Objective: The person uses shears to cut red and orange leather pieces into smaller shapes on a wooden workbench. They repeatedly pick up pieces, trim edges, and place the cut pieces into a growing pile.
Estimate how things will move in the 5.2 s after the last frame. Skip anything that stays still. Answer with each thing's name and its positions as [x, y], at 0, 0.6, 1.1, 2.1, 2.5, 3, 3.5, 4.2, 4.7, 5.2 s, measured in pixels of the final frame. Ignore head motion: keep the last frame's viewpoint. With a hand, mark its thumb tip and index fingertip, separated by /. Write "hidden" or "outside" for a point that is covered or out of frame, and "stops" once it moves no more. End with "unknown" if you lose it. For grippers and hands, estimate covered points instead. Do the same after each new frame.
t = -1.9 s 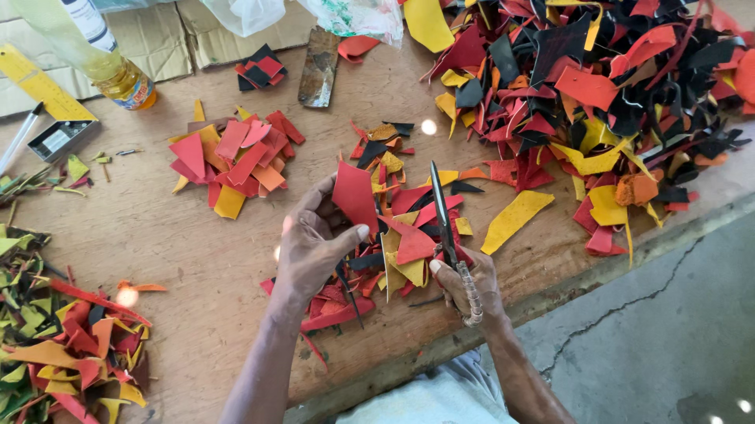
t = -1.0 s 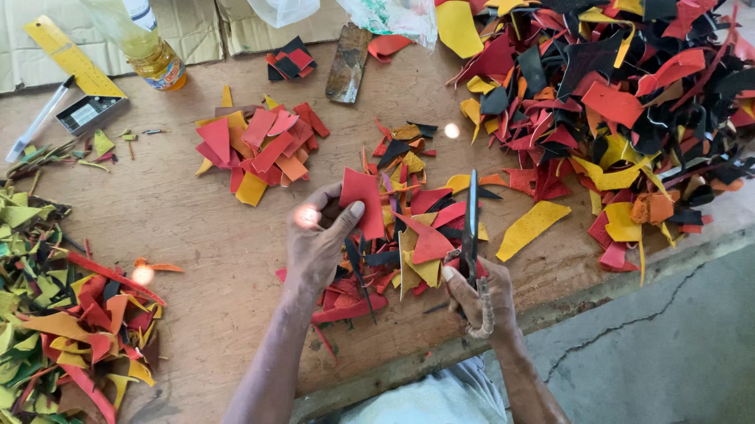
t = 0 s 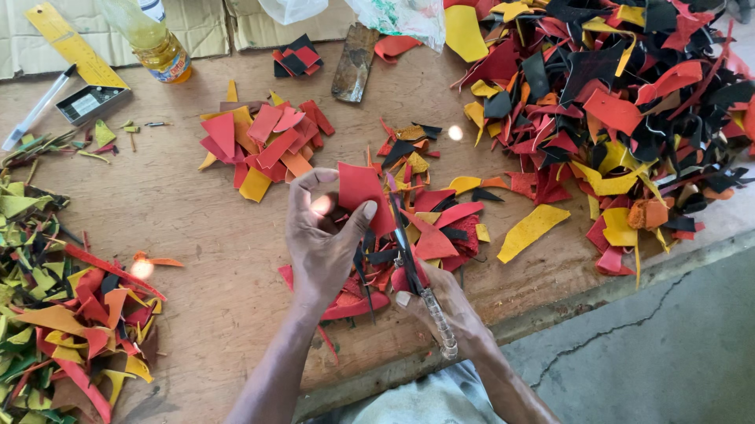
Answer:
metal shears with wrapped handles: [410, 265] [411, 262] [428, 259] [406, 259] [406, 261] [406, 261] [408, 261] [413, 259] [423, 255] [483, 247]
broad red leather piece: [365, 196] [369, 199] [352, 197] [372, 194] [374, 196] [375, 197] [377, 198] [390, 209] [402, 220] [278, 153]
left hand: [372, 205]/[336, 176] [378, 208]/[345, 181] [353, 208]/[334, 181] [377, 210]/[367, 175] [379, 213]/[370, 178] [379, 215]/[371, 180] [383, 219]/[375, 182] [396, 231]/[390, 193] [410, 240]/[387, 182] [283, 173]/[258, 141]
right hand: [396, 296]/[404, 290] [396, 286]/[404, 293] [414, 286]/[409, 287] [391, 290]/[399, 292] [395, 287]/[400, 294] [395, 285]/[407, 302] [394, 286]/[401, 294] [396, 278]/[400, 294] [405, 271]/[409, 290] [462, 267]/[456, 269]

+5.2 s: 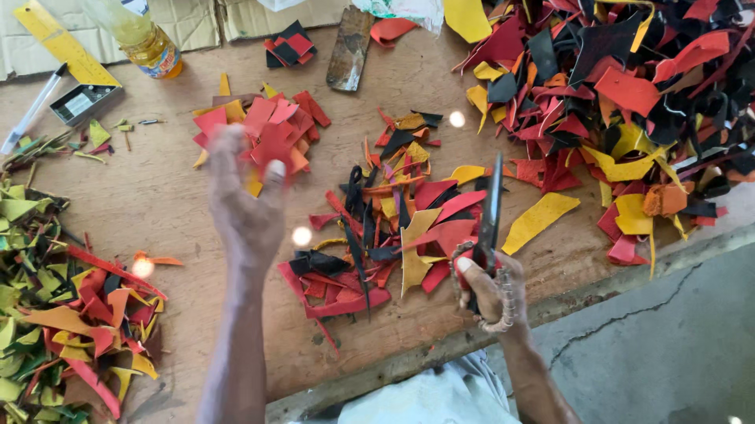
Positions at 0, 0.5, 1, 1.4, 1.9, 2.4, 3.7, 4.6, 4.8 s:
metal shears with wrapped handles: [486, 241] [488, 243] [491, 243] [488, 245] [486, 243] [485, 243] [421, 275] [405, 261] [405, 258]
broad red leather piece: [271, 147] [251, 152] stops
pointed triangular red leather piece: [432, 192] [432, 192] [435, 203] [415, 214] [400, 208] [395, 231] [355, 188] [356, 189] [360, 191]
left hand: [276, 169]/[248, 136] [412, 207]/[423, 191] [425, 217]/[430, 196] [417, 220]/[409, 213] [377, 231]/[389, 181] [378, 213]/[385, 188] [362, 197]/[344, 173] [361, 197]/[294, 138] [340, 190]/[302, 140]
right hand: [464, 262]/[457, 263] [464, 260]/[461, 271] [467, 260]/[461, 270] [466, 262]/[460, 271] [463, 262]/[456, 265] [463, 260]/[456, 267] [414, 314]/[409, 307] [381, 283]/[393, 283] [386, 280]/[393, 280]

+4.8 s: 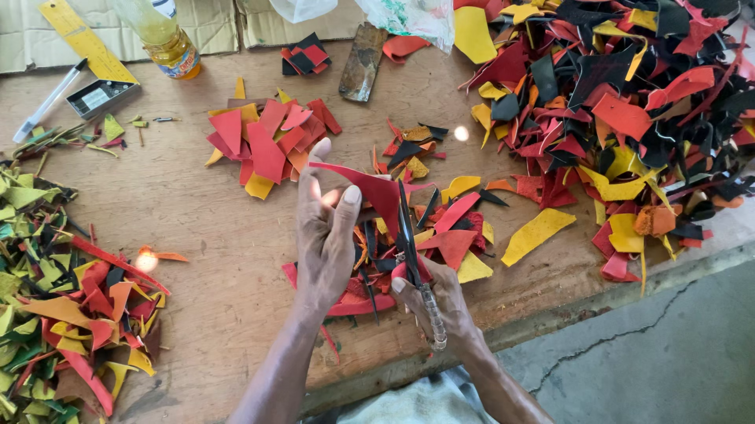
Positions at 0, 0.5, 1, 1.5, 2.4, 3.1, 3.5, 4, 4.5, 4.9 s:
metal shears with wrapped handles: [412, 261] [417, 258] [415, 263] [414, 259] [418, 252] [429, 261] [410, 272] [420, 255] [416, 265] [419, 262]
pointed triangular red leather piece: [377, 191] [380, 184] [387, 183] [391, 187] [400, 194] [359, 188] [355, 184] [388, 190] [381, 182] [386, 217]
left hand: [356, 190]/[320, 143] [380, 205]/[380, 189] [398, 212]/[379, 172] [400, 217]/[382, 175] [412, 218]/[394, 181] [369, 206]/[353, 177] [367, 197]/[349, 188] [385, 228]/[388, 204] [385, 211]/[364, 166] [374, 229]/[391, 197]
right hand: [393, 282]/[399, 284] [394, 274]/[401, 279] [396, 285]/[402, 285] [398, 280]/[406, 295] [401, 268]/[408, 286] [412, 283]/[421, 292] [402, 309]/[404, 307] [404, 279]/[410, 280] [398, 293]/[403, 289] [402, 289]/[401, 286]

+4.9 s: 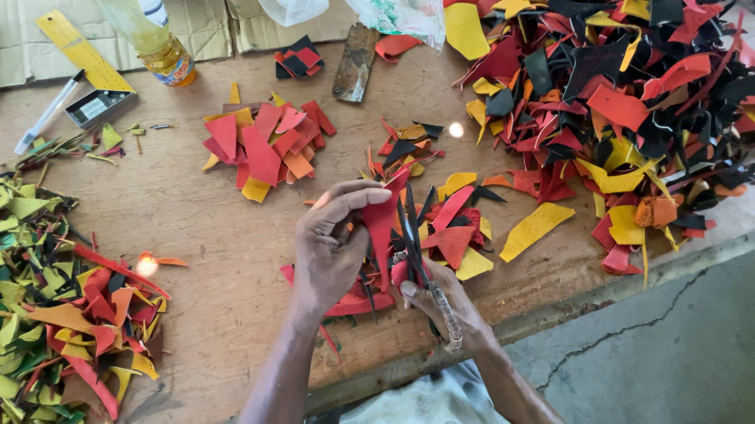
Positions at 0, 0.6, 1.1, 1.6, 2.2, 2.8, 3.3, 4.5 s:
metal shears with wrapped handles: [416, 259] [415, 258] [416, 257] [417, 254] [419, 254] [423, 249] [447, 260] [429, 270]
pointed triangular red leather piece: [380, 214] [392, 210] [391, 207] [397, 207] [403, 207] [410, 213] [374, 197] [369, 192]
left hand: [370, 227]/[385, 195] [392, 220]/[385, 190] [394, 220]/[386, 185] [399, 221]/[393, 185] [406, 221]/[399, 182] [414, 230]/[409, 183] [361, 192]/[362, 170] [355, 196]/[357, 179]
right hand: [399, 286]/[399, 284] [393, 282]/[399, 282] [398, 271]/[405, 278] [396, 272]/[409, 272] [403, 265]/[410, 279] [408, 261]/[416, 272] [435, 285]/[426, 293] [420, 293]/[427, 311]

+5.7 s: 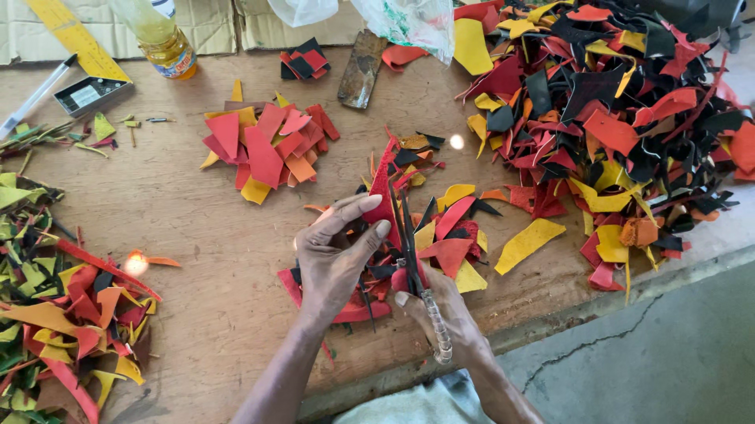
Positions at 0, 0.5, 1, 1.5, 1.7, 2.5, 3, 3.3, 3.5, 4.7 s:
metal shears with wrapped handles: [412, 261] [402, 261] [402, 261] [400, 260] [400, 261] [405, 257] [411, 254] [425, 251] [432, 254] [436, 256]
pointed triangular red leather piece: [381, 203] [374, 197] [374, 196] [374, 198] [375, 198] [384, 210] [390, 215] [385, 217] [381, 220] [374, 203]
left hand: [385, 228]/[376, 199] [381, 222]/[372, 193] [380, 221]/[371, 192] [380, 223]/[371, 192] [381, 223]/[371, 190] [390, 233]/[379, 187] [394, 240]/[387, 193] [386, 234]/[373, 222] [388, 236]/[366, 242] [322, 190]/[368, 183]
right hand: [394, 294]/[399, 288] [388, 294]/[396, 294] [391, 285]/[396, 293] [389, 283]/[401, 299] [388, 284]/[397, 298] [388, 277]/[392, 284] [396, 272]/[405, 291] [406, 272]/[408, 283] [414, 276]/[415, 289] [419, 275]/[418, 284]

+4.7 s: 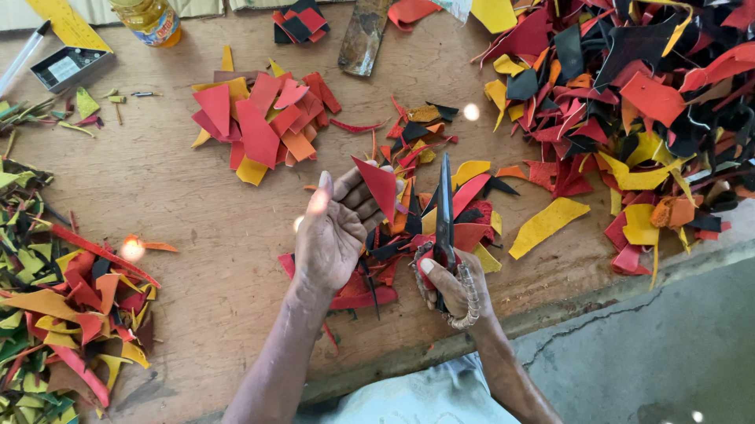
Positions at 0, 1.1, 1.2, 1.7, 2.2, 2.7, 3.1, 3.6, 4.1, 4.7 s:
metal shears with wrapped handles: [445, 241] [447, 241] [449, 242] [423, 263] [414, 261] [412, 258] [411, 257] [411, 260] [421, 262] [408, 259]
pointed triangular red leather piece: [379, 186] [381, 189] [391, 202] [379, 196] [376, 196] [377, 194] [376, 193] [380, 195] [373, 201] [376, 190]
left hand: [321, 172]/[372, 163] [367, 199]/[364, 182] [374, 204]/[370, 192] [382, 219]/[374, 198] [386, 220]/[378, 190] [389, 217]/[379, 185] [390, 217]/[379, 185] [386, 216]/[383, 188] [365, 226]/[378, 206] [383, 214]/[370, 178]
right hand: [426, 261]/[424, 270] [423, 265]/[422, 274] [423, 268]/[422, 277] [413, 302]/[405, 286] [399, 299]/[406, 292] [398, 293]/[405, 294] [401, 287]/[409, 298] [397, 291]/[404, 291] [407, 296]/[399, 279] [390, 294]/[397, 288]

